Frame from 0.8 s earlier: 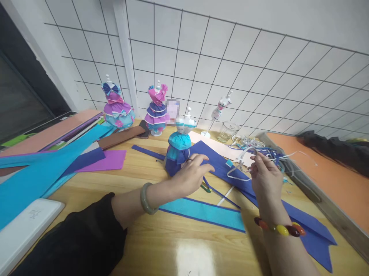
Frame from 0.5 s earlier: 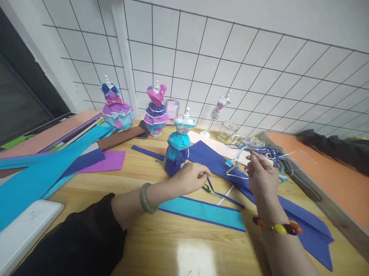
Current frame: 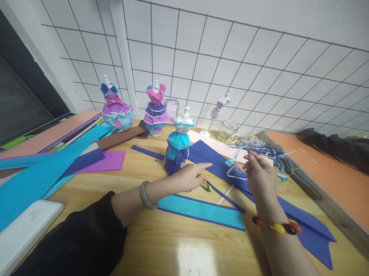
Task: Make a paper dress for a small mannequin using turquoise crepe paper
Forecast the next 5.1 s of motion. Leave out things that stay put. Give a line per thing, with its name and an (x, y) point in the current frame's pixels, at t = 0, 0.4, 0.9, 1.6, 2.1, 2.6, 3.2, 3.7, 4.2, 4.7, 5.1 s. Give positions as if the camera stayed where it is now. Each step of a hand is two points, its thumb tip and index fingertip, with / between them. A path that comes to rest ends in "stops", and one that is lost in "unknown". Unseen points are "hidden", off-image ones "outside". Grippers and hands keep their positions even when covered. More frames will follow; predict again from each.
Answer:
long thin white strip: (236, 164) (230, 161) (224, 160) (217, 172) (216, 176) (210, 203) (194, 195) (176, 182) (172, 181) stops
thin navy paper strip: (222, 195) (224, 196) (211, 190) stops
left hand: (207, 179)/(212, 166) (220, 165)/(217, 172) (215, 165)/(212, 167) (214, 163)/(212, 169) (212, 173)/(216, 177) (212, 167)/(217, 151) (192, 148)/(194, 154) (176, 128)/(177, 132) (180, 128)/(180, 131) stops
right hand: (249, 155)/(248, 153) (243, 155)/(241, 153) (244, 158)/(243, 153) (221, 174)/(219, 163) (224, 171)/(220, 172) (237, 176)/(232, 168) (224, 151)/(220, 143) (201, 133)/(204, 134) (199, 131)/(206, 134) stops

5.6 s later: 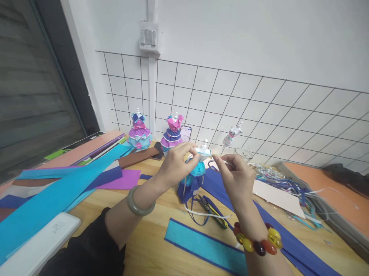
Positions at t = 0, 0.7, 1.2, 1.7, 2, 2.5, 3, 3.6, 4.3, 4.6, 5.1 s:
small mannequin in turquoise and navy tiered dress: (195, 171) (195, 172) (194, 184) (196, 192) (200, 192) (200, 196) (202, 186) (203, 187) (195, 169) (197, 179) (196, 186)
long thin white strip: (186, 205) (185, 203) (183, 215) (179, 226) (183, 230) (182, 247) (185, 219) (175, 223) stops
left hand: (197, 155)/(197, 158) (197, 155)/(196, 158) (197, 156)/(194, 158) (201, 159)/(194, 160) (202, 158)/(193, 158) (204, 155)/(196, 156) (205, 156)/(199, 159) (212, 167)/(208, 153) (208, 165)/(206, 150) (211, 165)/(205, 151) (216, 170)/(207, 155)
right hand: (215, 158)/(221, 162) (215, 158)/(220, 163) (215, 159)/(220, 165) (218, 168)/(214, 167) (221, 167)/(217, 168) (221, 165)/(218, 166) (223, 162)/(221, 163) (221, 163)/(218, 163) (215, 167)/(213, 163) (218, 165)/(215, 164) (223, 163)/(222, 162)

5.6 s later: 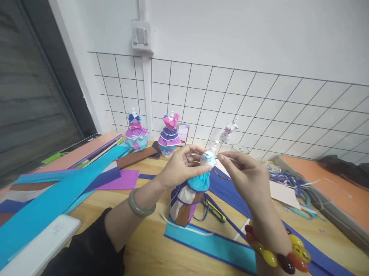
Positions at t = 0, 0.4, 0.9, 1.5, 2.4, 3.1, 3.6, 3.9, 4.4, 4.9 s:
small mannequin in turquoise and navy tiered dress: (194, 186) (195, 186) (196, 188) (198, 189) (210, 178) (203, 184) (195, 177) (195, 177) (195, 177) (196, 182)
long thin white strip: (172, 223) (173, 223) (172, 230) (172, 235) (162, 225) (171, 206) (165, 201) (166, 200) (163, 199) (161, 196)
left hand: (212, 170)/(205, 155) (211, 173)/(206, 156) (203, 169)/(203, 150) (202, 164)/(203, 148) (204, 156)/(206, 161) (210, 166)/(199, 156) (204, 160)/(194, 151) (202, 160)/(194, 151) (205, 160)/(195, 150) (207, 162)/(197, 152)
right hand: (220, 158)/(219, 157) (219, 156)/(216, 154) (220, 157)/(215, 157) (220, 157)/(211, 159) (224, 150)/(218, 151) (212, 158)/(207, 155) (210, 160)/(207, 157) (207, 164)/(203, 161) (212, 160)/(209, 161) (214, 158)/(210, 158)

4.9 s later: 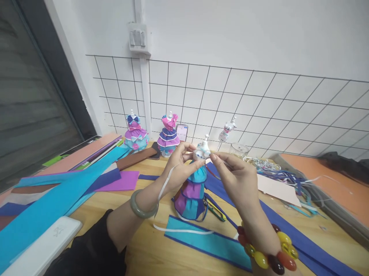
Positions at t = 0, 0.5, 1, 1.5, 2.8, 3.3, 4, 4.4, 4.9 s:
small mannequin in turquoise and navy tiered dress: (195, 181) (196, 182) (196, 185) (197, 187) (204, 174) (202, 176) (188, 166) (188, 162) (184, 161)
long thin white strip: (160, 195) (155, 193) (155, 193) (155, 193) (165, 195) (213, 195) (212, 200) (211, 203) (205, 205)
left hand: (205, 161)/(196, 151) (200, 165)/(194, 150) (200, 167)/(196, 152) (201, 170)/(199, 155) (200, 159)/(204, 164) (199, 164)/(206, 167) (200, 160)/(199, 152) (197, 158)/(201, 152) (195, 156)/(199, 150)
right hand: (212, 157)/(208, 157) (214, 162)/(210, 160) (218, 157)/(213, 156) (214, 157)/(210, 156) (218, 151)/(217, 154) (216, 152)/(214, 153) (208, 157)/(203, 149) (208, 158)/(211, 146) (206, 159)/(206, 148)

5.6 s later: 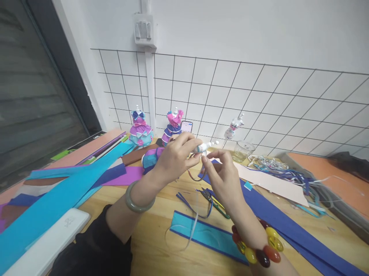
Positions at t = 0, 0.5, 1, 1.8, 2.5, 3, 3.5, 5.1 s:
small mannequin in turquoise and navy tiered dress: (176, 155) (164, 148) (159, 146) (166, 154) (168, 157) (169, 157) (170, 157) (176, 153)
long thin white strip: (196, 219) (209, 210) (205, 213) (206, 219) (204, 224) (206, 224) (206, 224) (203, 225)
thin navy paper strip: (219, 200) (219, 200) (219, 200) (212, 195) (230, 222) stops
small dark scissors: (206, 195) (206, 195) (206, 195) (207, 197) (236, 210) hidden hidden hidden
left hand: (198, 152)/(203, 146) (194, 148)/(199, 142) (193, 150)/(201, 141) (199, 157)/(205, 144) (201, 159)/(207, 146) (201, 159)/(207, 147) (201, 163)/(211, 151) (197, 147)/(197, 132)
right hand: (205, 158)/(208, 155) (198, 163)/(197, 171) (211, 163)/(204, 165) (221, 206)/(217, 206) (260, 205)/(236, 196) (241, 178)/(236, 183) (220, 169)/(235, 183) (216, 162)/(219, 173)

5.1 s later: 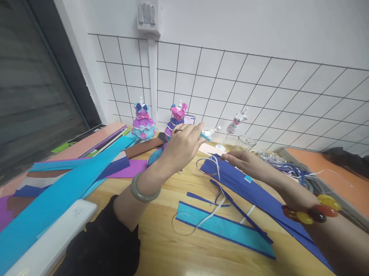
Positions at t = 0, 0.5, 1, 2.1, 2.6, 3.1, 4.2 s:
small mannequin in turquoise and navy tiered dress: (183, 146) (189, 140) (194, 144) (206, 156) (213, 159) (206, 165) (215, 157)
long thin white strip: (212, 213) (195, 212) (192, 212) (213, 226) (213, 228) (213, 230) (217, 220)
turquoise paper band with navy edges: (223, 228) (223, 228) (223, 228) hidden (299, 195) hidden (230, 179)
left hand: (205, 140)/(205, 125) (206, 135)/(204, 120) (209, 139)/(208, 123) (221, 149)/(223, 128) (217, 142)/(213, 125) (212, 142)/(208, 128) (221, 157)/(210, 128)
right hand: (223, 155)/(223, 166) (194, 151)/(195, 152) unknown

